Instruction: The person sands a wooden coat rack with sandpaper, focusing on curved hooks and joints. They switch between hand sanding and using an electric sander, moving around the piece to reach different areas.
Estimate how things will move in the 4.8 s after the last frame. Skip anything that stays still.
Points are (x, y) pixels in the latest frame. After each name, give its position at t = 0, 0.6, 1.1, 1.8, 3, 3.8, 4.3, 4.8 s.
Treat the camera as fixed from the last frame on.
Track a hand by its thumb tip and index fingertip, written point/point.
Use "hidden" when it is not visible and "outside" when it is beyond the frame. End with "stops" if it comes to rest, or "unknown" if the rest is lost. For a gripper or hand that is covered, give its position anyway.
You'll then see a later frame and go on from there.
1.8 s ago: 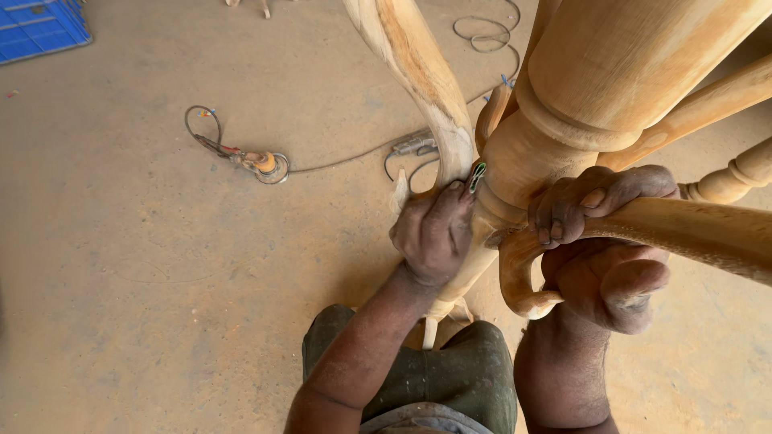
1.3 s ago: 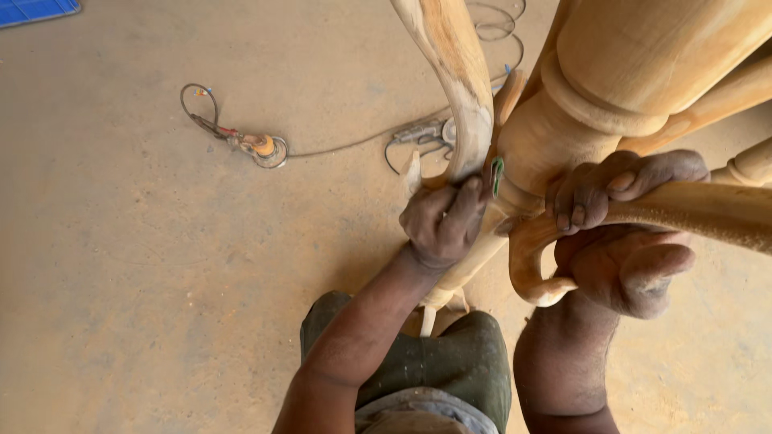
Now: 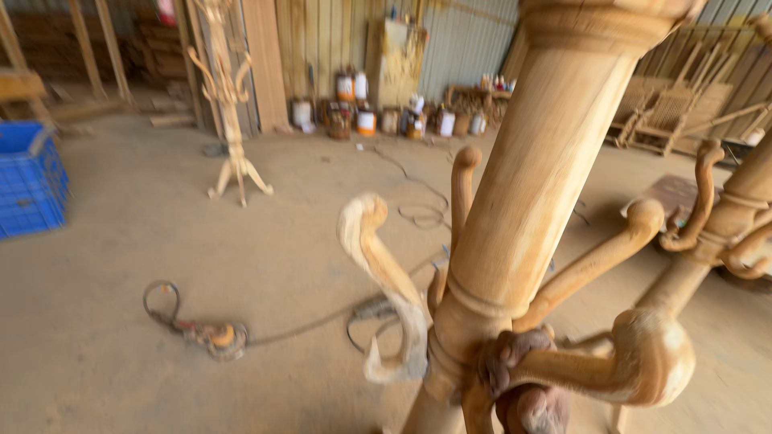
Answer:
wooden coat rack with curved hooks: (513, 229) (533, 252) (501, 259) (497, 185) hidden outside outside outside
folded maroon and green sandpaper: (418, 415) outside (531, 422) outside outside outside outside outside
right hand: (541, 397)/(517, 361) (495, 426)/(500, 421) outside/(513, 398) outside outside outside outside outside

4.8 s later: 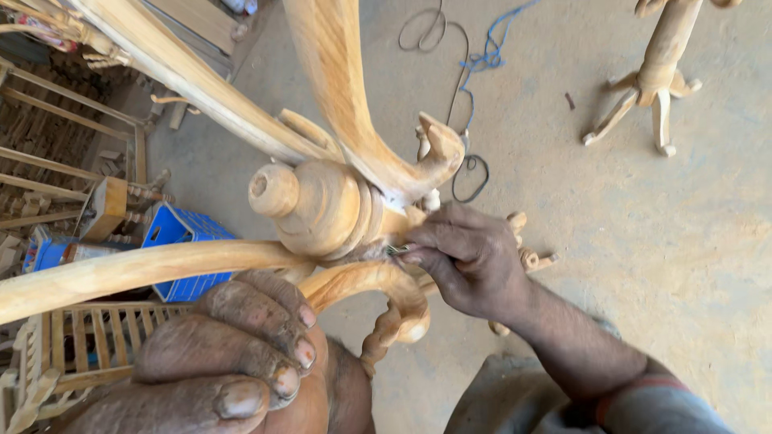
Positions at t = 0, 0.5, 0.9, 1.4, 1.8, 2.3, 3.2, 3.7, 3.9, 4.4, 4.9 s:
wooden coat rack with curved hooks: (398, 229) (387, 219) (384, 223) (394, 220) (422, 237) (404, 271) (410, 260) (306, 316) (271, 322) (306, 317) (314, 322)
folded maroon and green sandpaper: (401, 252) (388, 232) (347, 249) (405, 239) hidden hidden (451, 261) (458, 264) (463, 263) (477, 262) (442, 265)
left hand: (162, 430)/(173, 426) (239, 422)/(260, 385) (217, 393)/(253, 374) (225, 415)/(254, 363) outside/(249, 351) (345, 381)/(268, 250) (94, 229)/(140, 207) (114, 283)/(190, 262) (135, 302)/(198, 277) (199, 283)/(247, 255) (72, 293)/(162, 277)
right hand: (387, 263)/(389, 243) (394, 245)/(400, 226) (379, 254)/(380, 239) (383, 241)/(381, 225) (394, 291)/(393, 276) (452, 220)/(445, 198) (471, 243)/(457, 236) (427, 264)/(454, 215) (450, 256)/(490, 205) (436, 258)/(517, 233) (406, 265)/(457, 224)

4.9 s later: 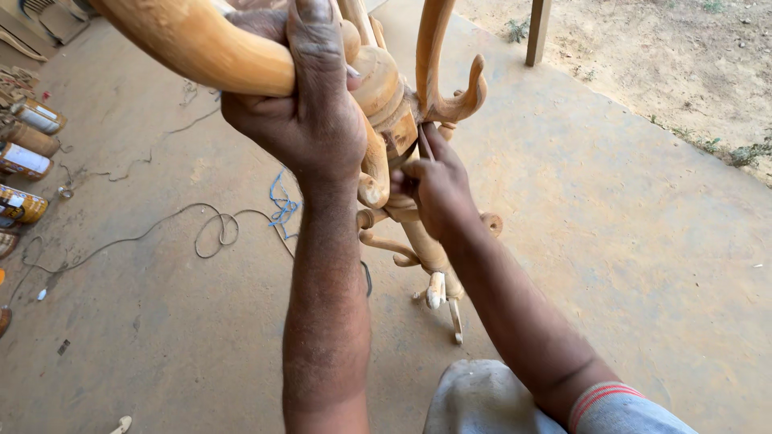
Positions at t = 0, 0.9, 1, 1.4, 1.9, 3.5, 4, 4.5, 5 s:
wooden coat rack with curved hooks: (408, 205) (404, 185) (401, 187) (415, 199) (406, 195) (403, 198) (405, 196) stops
folded maroon and green sandpaper: (425, 145) (415, 197) (406, 168) (352, 313) (432, 206) (423, 156) (429, 150) (434, 145) (415, 212)
left hand: (307, 2)/(330, 48) (246, 34)/(255, 78) (241, 40)/(250, 83) (251, 24)/(259, 65) (286, 17)/(309, 62) (287, 29)/(284, 46) unknown
right hand: (408, 169)/(407, 119) (401, 210)/(423, 157) (392, 191)/(406, 141) (350, 283)/(332, 259) (439, 199)/(427, 198) (417, 128)/(409, 137) (357, 222)/(368, 214) (443, 131)/(432, 134) (417, 202)/(411, 205)

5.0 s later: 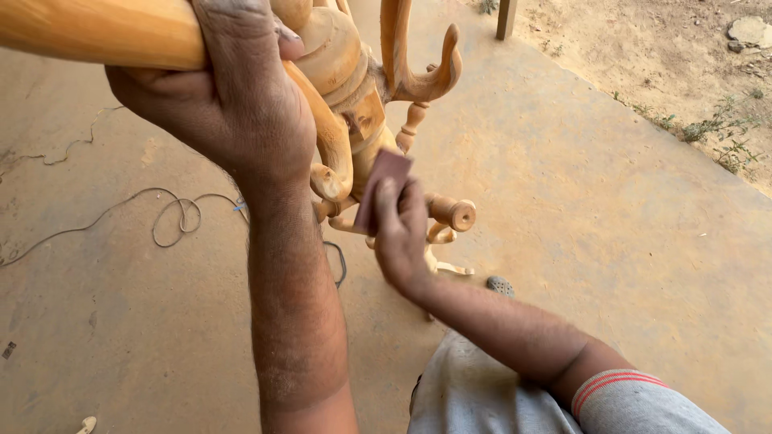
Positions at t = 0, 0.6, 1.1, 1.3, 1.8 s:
wooden coat rack with curved hooks: (374, 169) (390, 180) (381, 181) (381, 181) (391, 176)
folded maroon and green sandpaper: (382, 190) (339, 295) (375, 228) (347, 211) (321, 154)
left hand: outside/(256, 18) outside/(256, 14) (400, 281)/(369, 224) (341, 210)/(333, 187) (323, 145)/(313, 143)
right hand: (385, 180)/(378, 183) (320, 289)/(321, 289) (387, 263)/(383, 220) (447, 217)/(460, 145) (435, 26)/outside

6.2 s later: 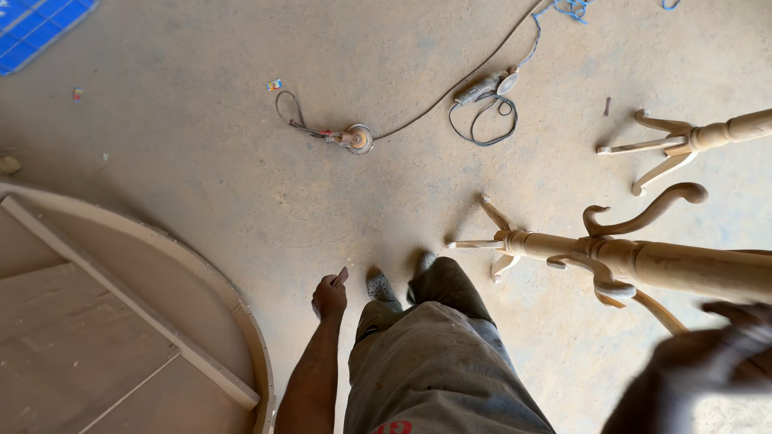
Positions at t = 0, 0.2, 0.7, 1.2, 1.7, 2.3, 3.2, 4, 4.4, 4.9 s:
folded maroon and green sandpaper: (340, 278) (352, 260) (352, 201) (357, 194) (362, 188) (362, 188) (362, 188) (362, 188) hidden hidden
orange electric sander: (352, 139) (352, 139) (352, 139) (356, 148) (379, 194) (331, 153) (332, 160) (332, 160) (332, 160) hidden
round tan sanding disc: hidden hidden hidden hidden (397, 191) (415, 183) (384, 176) (463, 240) (544, 293) outside
left hand: (343, 276)/(336, 270) (351, 258)/(345, 251) (350, 184)/(348, 184) (365, 163)/(371, 139) (376, 204)/(382, 183) (338, 157)/(332, 135) (381, 164)/(386, 167) (443, 242)/(459, 229) (522, 289)/(528, 285) outside
right hand: (759, 328)/(771, 327) (545, 239)/(548, 233) (401, 231)/(417, 217) (409, 241)/(421, 238) (388, 181)/(391, 192) (424, 184)/(422, 185) (400, 170)/(401, 165) (469, 238)/(471, 231) (530, 300)/(533, 283) (758, 374)/outside

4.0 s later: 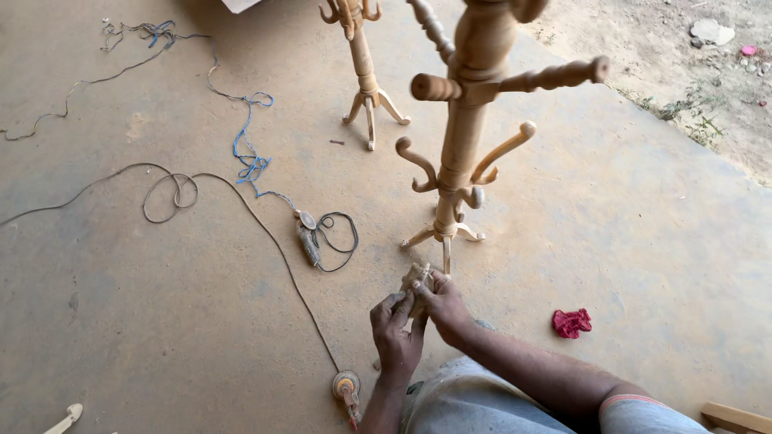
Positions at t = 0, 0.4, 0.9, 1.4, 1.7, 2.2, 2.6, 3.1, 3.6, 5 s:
wooden coat rack with curved hooks: (466, 121) (466, 121) (466, 121) (473, 103) (467, 91) (464, 86) (465, 76) stops
round tan sanding disc: (415, 287) (458, 229) (522, 97) (513, 51) (494, 58) (465, 68) (441, 77) hidden hidden (483, 65)
left hand: (415, 306)/(404, 292) (454, 247)/(452, 239) (383, 118)/(366, 93) outside outside outside outside outside outside outside
right hand: (414, 281)/(409, 278) (462, 244)/(450, 236) (500, 116)/(544, 60) (466, 56)/(507, 16) (468, 57)/(506, 25) (435, 67)/(478, 38) (423, 70)/(471, 40) (419, 75)/(474, 43) (435, 91)/(487, 57) (418, 87)/(479, 56)

